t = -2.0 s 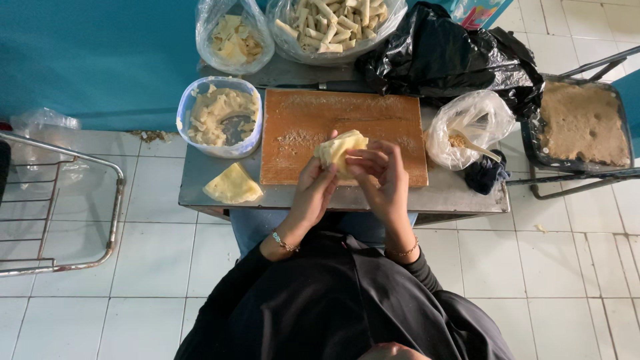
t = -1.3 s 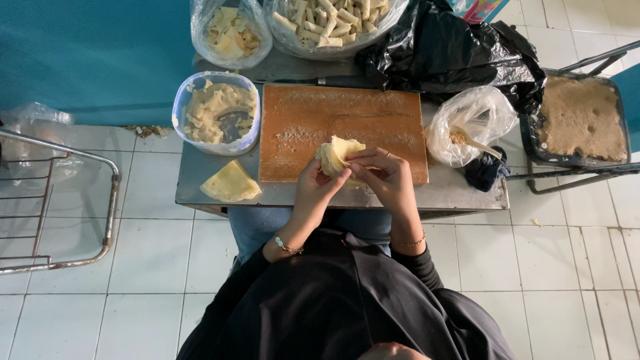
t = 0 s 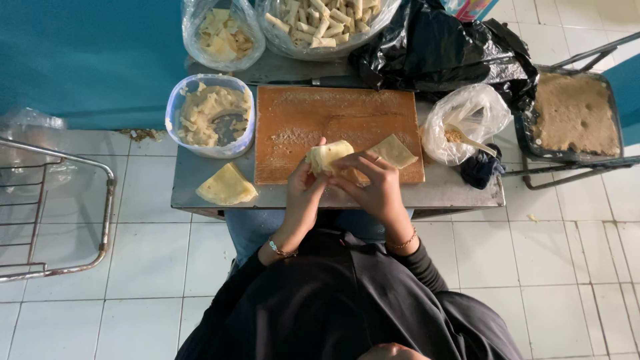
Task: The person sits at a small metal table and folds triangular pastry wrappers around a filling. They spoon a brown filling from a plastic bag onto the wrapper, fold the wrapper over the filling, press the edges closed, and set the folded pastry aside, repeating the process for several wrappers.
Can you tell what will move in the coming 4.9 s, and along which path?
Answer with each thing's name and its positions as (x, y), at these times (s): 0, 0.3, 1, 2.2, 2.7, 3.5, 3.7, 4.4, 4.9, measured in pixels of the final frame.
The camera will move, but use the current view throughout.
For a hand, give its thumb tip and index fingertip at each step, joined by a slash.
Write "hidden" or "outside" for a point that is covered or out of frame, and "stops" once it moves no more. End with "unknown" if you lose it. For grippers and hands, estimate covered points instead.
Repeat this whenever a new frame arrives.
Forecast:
stack of yellow pastry wrappers: (329, 158) (331, 159) (309, 157) (320, 164) (262, 145) (322, 154) (325, 156) (325, 155) (320, 161)
triangular pastry wrapper: hidden hidden (396, 137) (348, 153) stops
triangular pastry wrapper: hidden hidden hidden (331, 167) (307, 144) (288, 160) stops
left hand: (328, 171)/(324, 145) (333, 173)/(326, 144) (302, 159)/(298, 141) (321, 172)/(320, 148) (250, 148)/(245, 125) (314, 172)/(314, 143) (317, 176)/(322, 147) (320, 173)/(315, 138) (313, 163)/(308, 137)
right hand: (334, 180)/(338, 162) (343, 172)/(341, 163) (402, 129)/(401, 125) (339, 165)/(338, 160) (315, 159)/(311, 155) (326, 174)/(333, 160) (327, 173)/(334, 162) (330, 172)/(334, 165) (382, 143)/(380, 142)

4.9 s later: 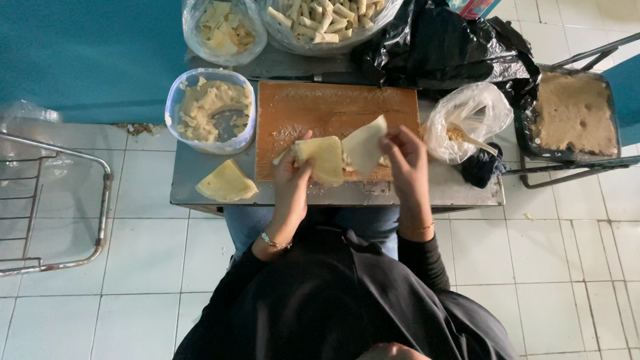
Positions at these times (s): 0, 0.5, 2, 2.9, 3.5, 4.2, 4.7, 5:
stack of yellow pastry wrappers: (320, 158) (316, 156) (256, 169) (232, 179) stops
triangular pastry wrapper: (365, 145) (362, 109) hidden (370, 111) stops
triangular pastry wrapper: hidden hidden (337, 78) (327, 99) (321, 112) stops
blue-rimmed plastic tub of pale paste: (210, 110) (210, 110) (210, 110) (210, 110) (218, 103) stops
left hand: (313, 160)/(308, 134) (307, 158)/(303, 137) (248, 168)/(239, 152) (192, 156)/(165, 140) (197, 122)/(173, 92) (211, 143)/(179, 96) (209, 138)/(177, 94) (208, 136)/(177, 95)
right hand: (383, 140)/(381, 139) (365, 124)/(368, 122) (344, 100)/(347, 100) (285, 116)/(278, 106) (276, 138)/(270, 112) (248, 153)/(222, 128) (242, 145)/(219, 127) (241, 123)/(235, 109)

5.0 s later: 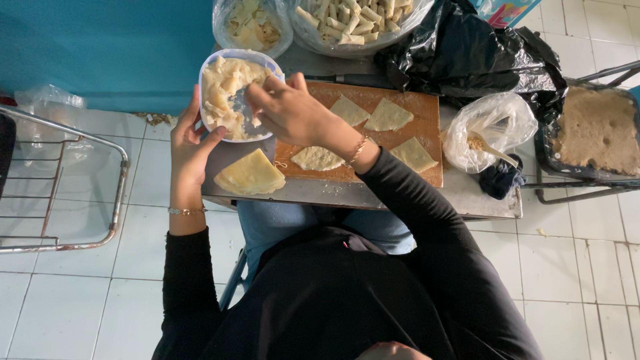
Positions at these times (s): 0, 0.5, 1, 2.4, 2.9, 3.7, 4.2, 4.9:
left hand: (226, 130)/(200, 88) (211, 114)/(192, 93) (318, 186)/(318, 164) (318, 185)/(319, 165) (352, 194)/(351, 167) (361, 189)/(369, 164) stops
right hand: (260, 119)/(255, 105) (335, 131)/(337, 114) (337, 166)/(323, 141) (335, 156)/(321, 125) (385, 154)/(373, 138) (377, 186)/(380, 154) (367, 190)/(363, 160) (380, 168)/(376, 143)

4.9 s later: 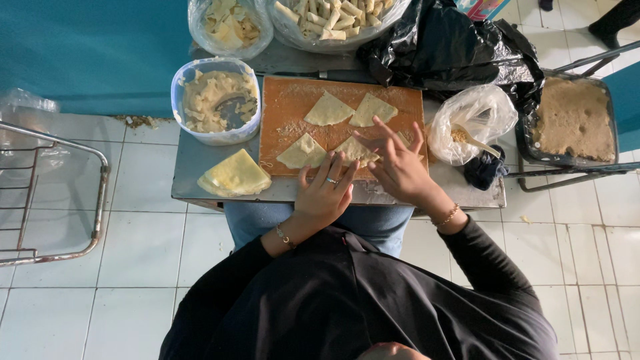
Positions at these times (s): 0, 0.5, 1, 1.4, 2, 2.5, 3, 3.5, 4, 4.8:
left hand: (349, 186)/(355, 161) (347, 189)/(361, 165) (347, 189)/(361, 164) (309, 195)/(305, 168) (308, 190)/(306, 163) (309, 187)/(305, 161) (380, 191)/(384, 163) (386, 191)/(391, 160) (385, 191)/(392, 160) (393, 186)/(395, 149)
right hand: (367, 163)/(362, 139) (369, 166)/(366, 143) (364, 187)/(366, 161) (317, 182)/(308, 154) (315, 196)/(300, 160) (329, 166)/(328, 129) (417, 153)/(424, 137) (388, 179)/(399, 148) (394, 179)/(391, 148) (409, 114)/(414, 85)

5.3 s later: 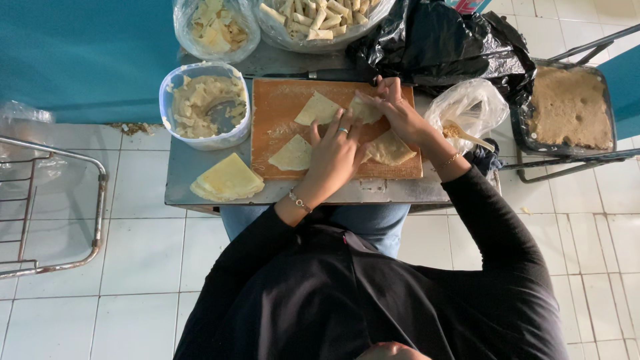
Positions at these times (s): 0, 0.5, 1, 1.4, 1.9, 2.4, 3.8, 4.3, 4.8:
left hand: (365, 145)/(358, 120) (362, 144)/(357, 118) (361, 144)/(357, 119) (360, 144)/(356, 119) (361, 147)/(356, 121) (326, 145)/(318, 125) (324, 144)/(320, 125) (325, 137)/(320, 124) (343, 146)/(347, 124)
right hand: (376, 100)/(357, 93) (376, 121)/(370, 93) (361, 138)/(358, 110) (360, 143)/(360, 114) (372, 111)/(370, 93) (332, 98)/(322, 86) (324, 133)/(326, 114) (369, 107)/(363, 85) (353, 146)/(358, 124)

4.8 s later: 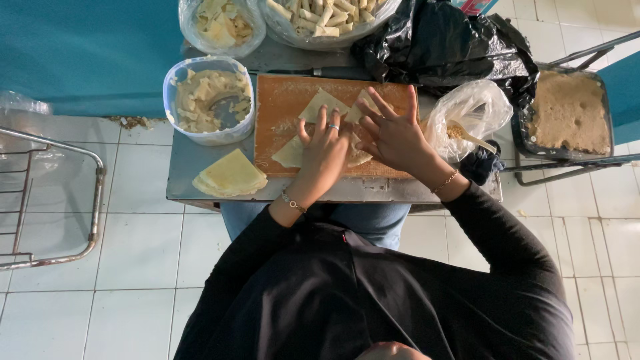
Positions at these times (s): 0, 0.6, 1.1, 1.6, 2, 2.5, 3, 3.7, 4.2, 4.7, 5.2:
left hand: (344, 144)/(350, 123) (332, 167)/(340, 146) (340, 177)/(346, 156) (348, 184)/(343, 166) (348, 184)/(344, 171) (349, 182)/(346, 160) (347, 186)/(343, 172) (348, 181)/(343, 160) (348, 181)/(347, 154) (346, 182)/(345, 154) (347, 173)/(346, 156)
right hand: (355, 145)/(360, 123) (359, 168)/(353, 137) (348, 182)/(348, 149) (282, 155)/(287, 131) (257, 156)/(243, 126) (302, 96)/(291, 101) (251, 156)/(263, 132) (375, 111)/(347, 114) (510, 139)/(525, 145) (484, 143)/(485, 144) (507, 147)/(505, 147)

